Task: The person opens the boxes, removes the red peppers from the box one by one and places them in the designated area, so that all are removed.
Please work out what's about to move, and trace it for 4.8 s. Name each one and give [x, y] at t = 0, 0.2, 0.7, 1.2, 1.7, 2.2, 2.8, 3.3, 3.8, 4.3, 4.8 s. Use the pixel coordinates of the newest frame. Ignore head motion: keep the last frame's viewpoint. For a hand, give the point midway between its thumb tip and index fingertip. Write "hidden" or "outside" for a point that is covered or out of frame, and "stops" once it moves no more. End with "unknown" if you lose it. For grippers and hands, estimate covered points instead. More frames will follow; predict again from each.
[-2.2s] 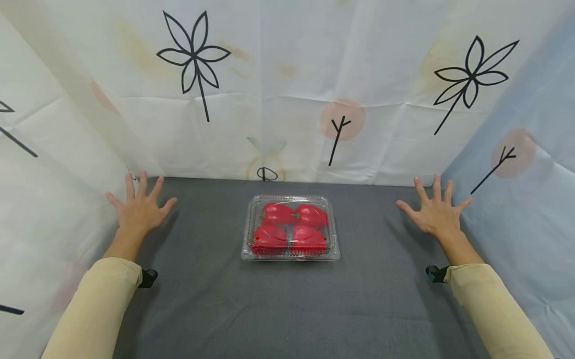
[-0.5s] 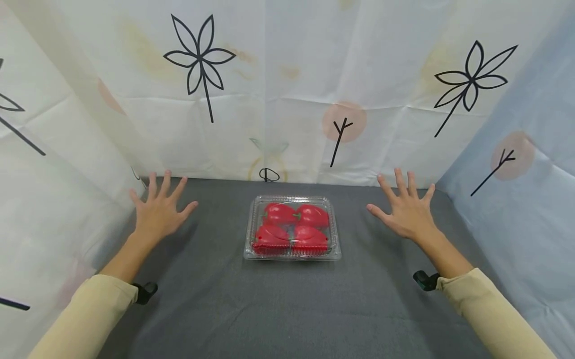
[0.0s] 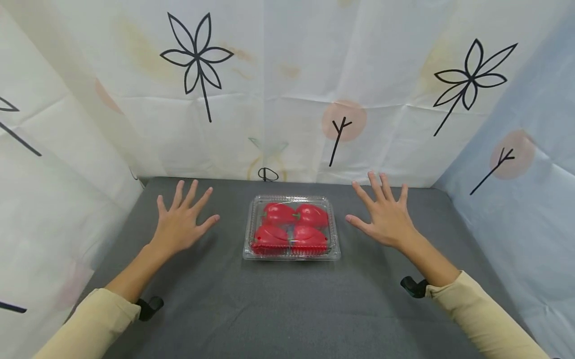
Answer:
left hand: [212, 204] [221, 212] [238, 236] [244, 245] stops
right hand: [350, 201] [343, 207] [321, 229] [300, 253] [283, 263] [270, 263] [266, 260] [264, 260] stops

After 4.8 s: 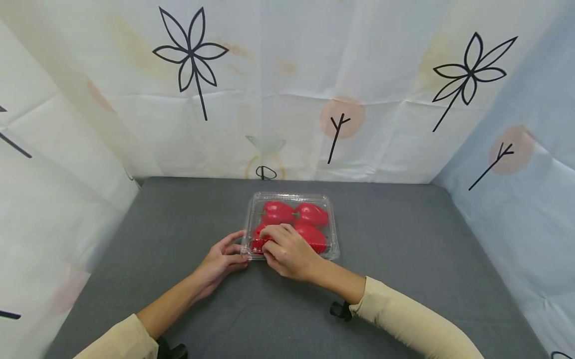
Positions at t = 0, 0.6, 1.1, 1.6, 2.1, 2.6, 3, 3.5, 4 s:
right hand: [262, 256] [275, 248] [303, 238] [310, 239] [316, 240] [319, 240] [321, 240] [320, 237] [329, 206]

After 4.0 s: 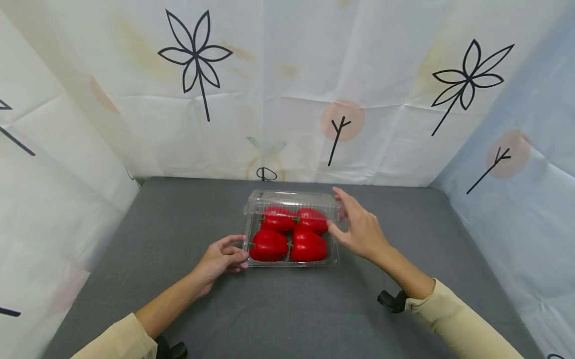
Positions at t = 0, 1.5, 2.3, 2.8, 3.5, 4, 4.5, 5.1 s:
left hand: [245, 247] [245, 252] [244, 259] [246, 265] stops
right hand: [330, 207] [330, 162] [328, 170] [328, 177] [327, 200] [318, 239] [313, 257] [307, 262]

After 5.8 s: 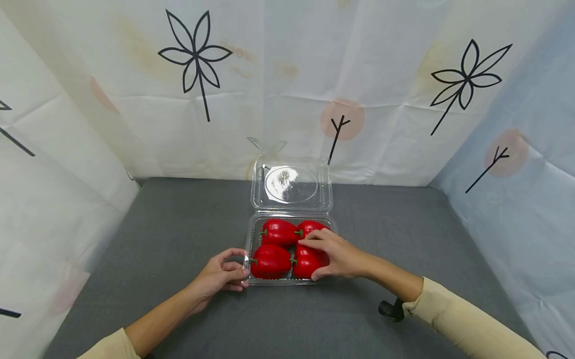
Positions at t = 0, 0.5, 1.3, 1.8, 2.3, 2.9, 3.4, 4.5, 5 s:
red bell pepper: [311, 262] [311, 262] [311, 261] [313, 254] [333, 235] [357, 214] [372, 207] [389, 211] [389, 211]
right hand: [303, 262] [304, 263] [304, 260] [308, 253] [326, 233] [355, 210] [372, 200] [390, 202] [392, 198]

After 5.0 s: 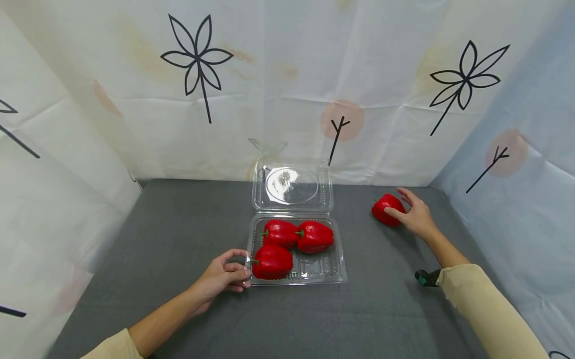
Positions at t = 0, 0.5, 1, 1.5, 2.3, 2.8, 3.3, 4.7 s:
right hand: [392, 199] [376, 193] [340, 212] [320, 228] [311, 235] stops

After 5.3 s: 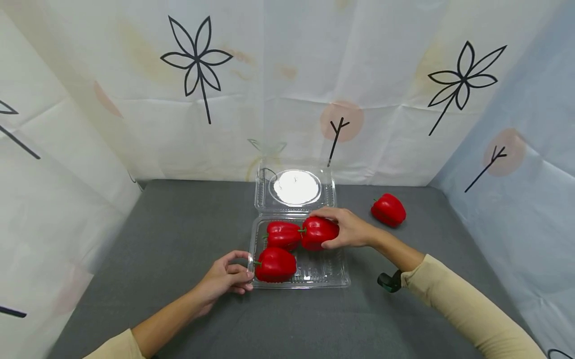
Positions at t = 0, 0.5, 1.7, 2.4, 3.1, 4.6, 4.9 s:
red bell pepper: [320, 233] [329, 228] [371, 223] [376, 227] stops
right hand: [315, 230] [324, 227] [371, 222] [378, 226] [376, 229] [299, 246] [294, 250]

